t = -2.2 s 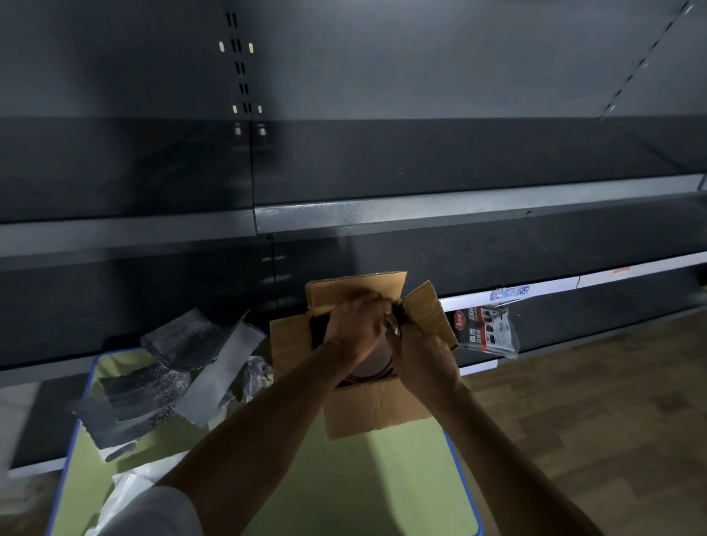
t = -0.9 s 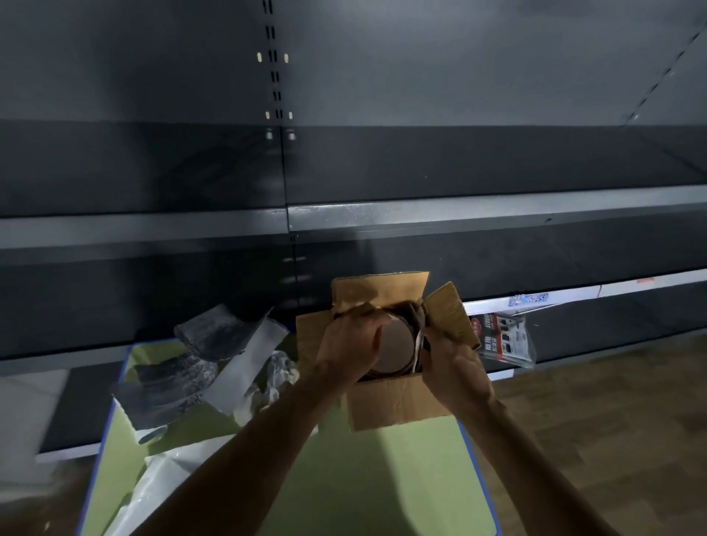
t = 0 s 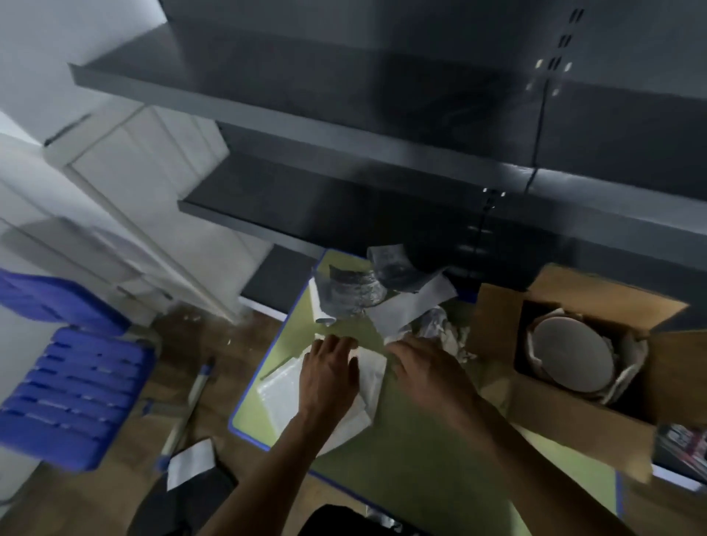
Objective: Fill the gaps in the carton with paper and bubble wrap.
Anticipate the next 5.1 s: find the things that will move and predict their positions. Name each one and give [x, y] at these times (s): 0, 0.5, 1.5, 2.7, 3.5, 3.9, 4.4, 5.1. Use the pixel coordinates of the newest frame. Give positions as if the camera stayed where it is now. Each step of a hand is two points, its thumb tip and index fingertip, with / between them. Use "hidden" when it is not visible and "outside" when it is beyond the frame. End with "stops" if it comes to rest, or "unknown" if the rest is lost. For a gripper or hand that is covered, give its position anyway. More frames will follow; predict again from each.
white bubble wrap sheet: [293, 396] [321, 392] [449, 339] [604, 334] [568, 332] [548, 327] [537, 335] [531, 337]
left hand: [354, 362]/[356, 346] [330, 402]/[311, 355] [439, 309]/[430, 302] [564, 369]/[542, 344] [580, 347]/[551, 325] [553, 338]/[534, 335] [533, 344]/[518, 350] [389, 361]/[383, 346]
right hand: [395, 360]/[386, 345] [343, 400]/[354, 381] [474, 308]/[466, 314] [622, 299]/[579, 309] [563, 303]/[546, 308] [557, 305]/[539, 306] [559, 326]/[540, 314] [434, 345]/[424, 326]

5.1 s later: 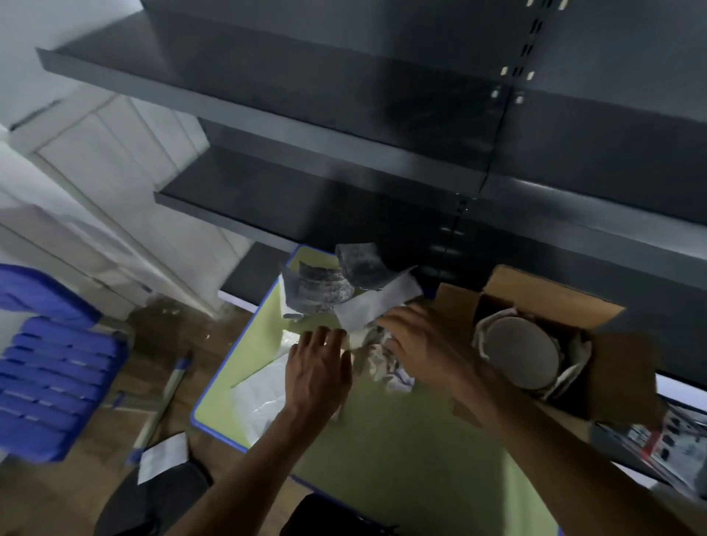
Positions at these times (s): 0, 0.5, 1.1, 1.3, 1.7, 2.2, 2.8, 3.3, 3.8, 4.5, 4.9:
white bubble wrap sheet: [263, 400] [263, 400] [287, 399] [302, 387] [366, 344] [513, 293] [504, 315] [509, 328] [493, 328] [497, 316] [505, 312]
left hand: [346, 357]/[342, 342] [283, 400]/[262, 360] [272, 373]/[276, 364] [280, 354]/[286, 350] [333, 341]/[339, 329] [475, 347]/[472, 340] [511, 385]/[507, 341] [517, 399]/[510, 353] [516, 407]/[509, 359] [500, 334]/[466, 329] [475, 336]/[471, 326]
right hand: [388, 341]/[379, 323] [312, 403]/[313, 377] [306, 386]/[319, 367] [317, 367]/[322, 354] [384, 317]/[374, 319] [550, 266]/[517, 268] [529, 276]/[502, 284] [530, 285]/[502, 300] [500, 299]/[471, 307] [522, 293]/[498, 293] [513, 277]/[500, 268]

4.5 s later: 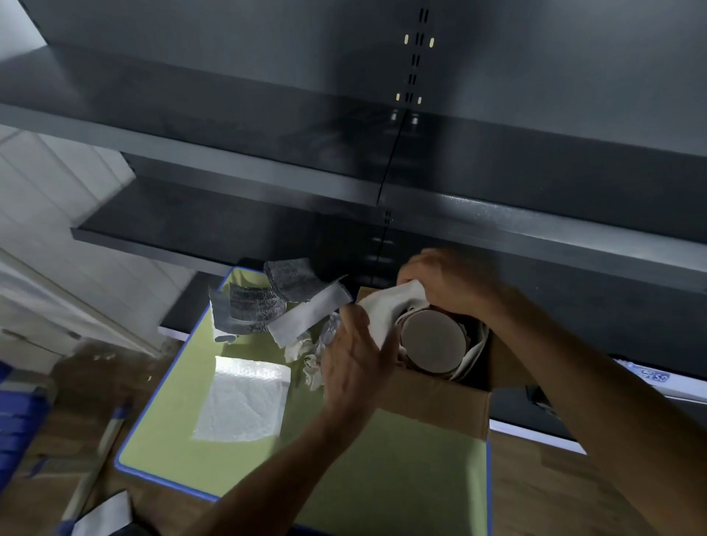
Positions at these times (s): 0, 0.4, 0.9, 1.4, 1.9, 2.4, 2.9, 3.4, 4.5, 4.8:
white bubble wrap sheet: [389, 306] [397, 302] [403, 298] [404, 292] [408, 303] [398, 316] [400, 319] [398, 308] [392, 336] [396, 309]
left hand: [399, 323]/[369, 323] [380, 329]/[378, 321] [390, 336]/[383, 335] [410, 319]/[397, 280] [400, 328]/[400, 291] [397, 331]/[397, 299] [397, 328]/[391, 327] [399, 329]/[409, 299] [372, 321]/[376, 317] [308, 348]/[312, 338]
right hand: [421, 286]/[401, 289] [411, 272]/[401, 266] [416, 294]/[415, 283] [418, 295]/[419, 291] [428, 300]/[412, 289] [428, 310]/[403, 294] [418, 312]/[400, 303] [422, 327]/[401, 300] [402, 323]/[387, 303] [345, 349]/[327, 336]

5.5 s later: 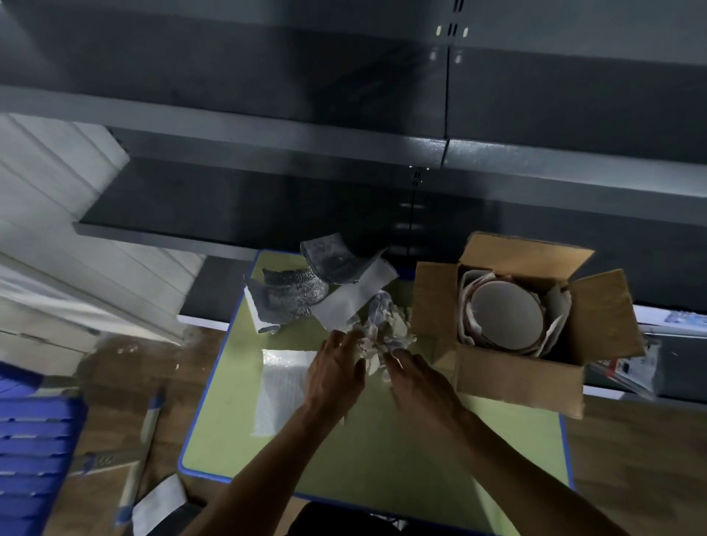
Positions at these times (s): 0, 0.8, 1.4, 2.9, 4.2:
silver foil bubble wrap piece: [333, 257] [331, 256] [336, 263] [422, 323] [479, 353]
left hand: [363, 361]/[364, 331] [328, 276]/[336, 273] [315, 290]/[318, 286] [418, 333]/[429, 295] [480, 371]/[498, 338]
right hand: [396, 386]/[382, 346] [364, 326]/[363, 290] [372, 304]/[363, 288] [433, 354]/[437, 324] [483, 366]/[479, 346]

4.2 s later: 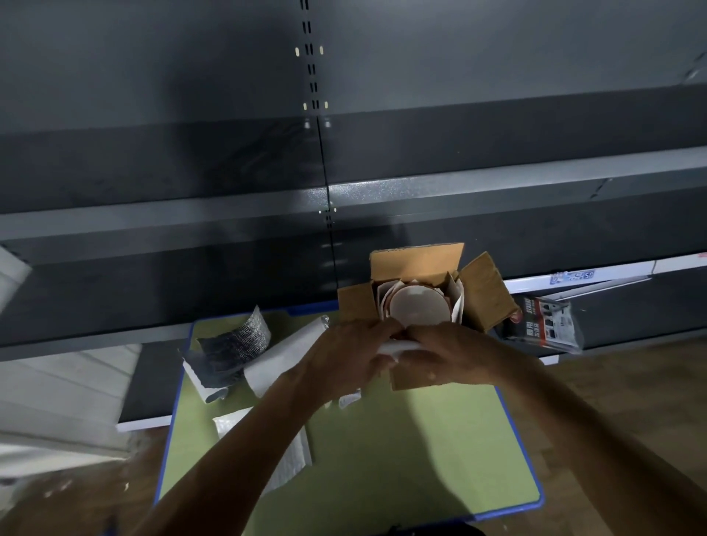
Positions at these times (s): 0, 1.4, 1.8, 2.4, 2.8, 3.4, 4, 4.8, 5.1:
silver foil bubble wrap piece: [398, 347] [404, 297] [406, 284] [409, 282] [407, 280] [384, 292] [382, 295] hidden hidden
left hand: [399, 361]/[405, 329] [416, 277]/[428, 289] [401, 276]/[397, 280] [392, 296]/[378, 278] [391, 310]/[391, 285] [387, 324]/[387, 291] [387, 320]/[389, 287] [394, 323]/[388, 303] [396, 325]/[389, 307]
right hand: [403, 357]/[398, 342] [407, 322]/[397, 288] [408, 280]/[401, 265] [427, 279]/[402, 265] [426, 276]/[402, 262] [409, 280]/[382, 281] [403, 289]/[380, 284] [399, 304]/[384, 308] [401, 299]/[380, 311]

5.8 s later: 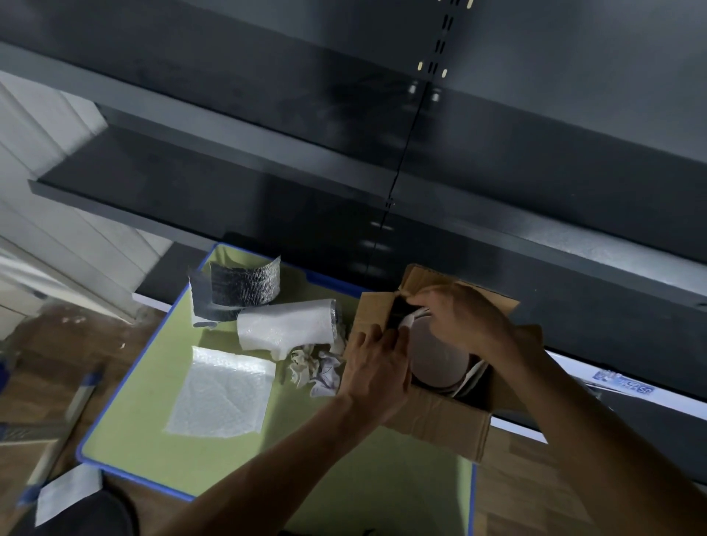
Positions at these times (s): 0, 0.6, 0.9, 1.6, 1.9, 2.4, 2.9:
left hand: [406, 360]/[405, 324] [405, 357]/[405, 330] [408, 358]/[409, 326] [312, 354]/[318, 348] [223, 362]/[229, 343] [217, 298]/[209, 273] [279, 333]/[279, 297]
right hand: [434, 314]/[405, 295] [408, 323]/[401, 335] [442, 313]/[411, 303] [348, 332]/[323, 319] [292, 349]/[271, 335] [290, 321]/[279, 301] [303, 318]/[293, 300]

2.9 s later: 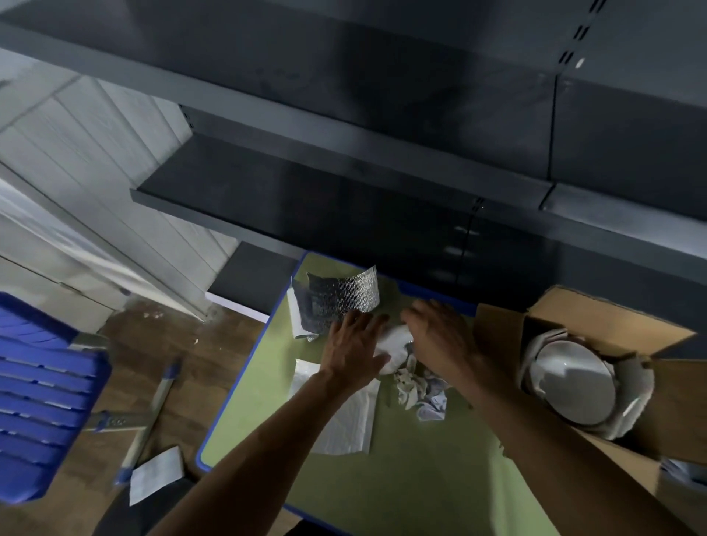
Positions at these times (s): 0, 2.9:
white foil-backed wrap strip: [394, 345] [541, 334]
left hand: [390, 351]/[386, 312] [644, 355]/[615, 346]
right hand: [417, 337]/[404, 317] [586, 361]/[592, 307]

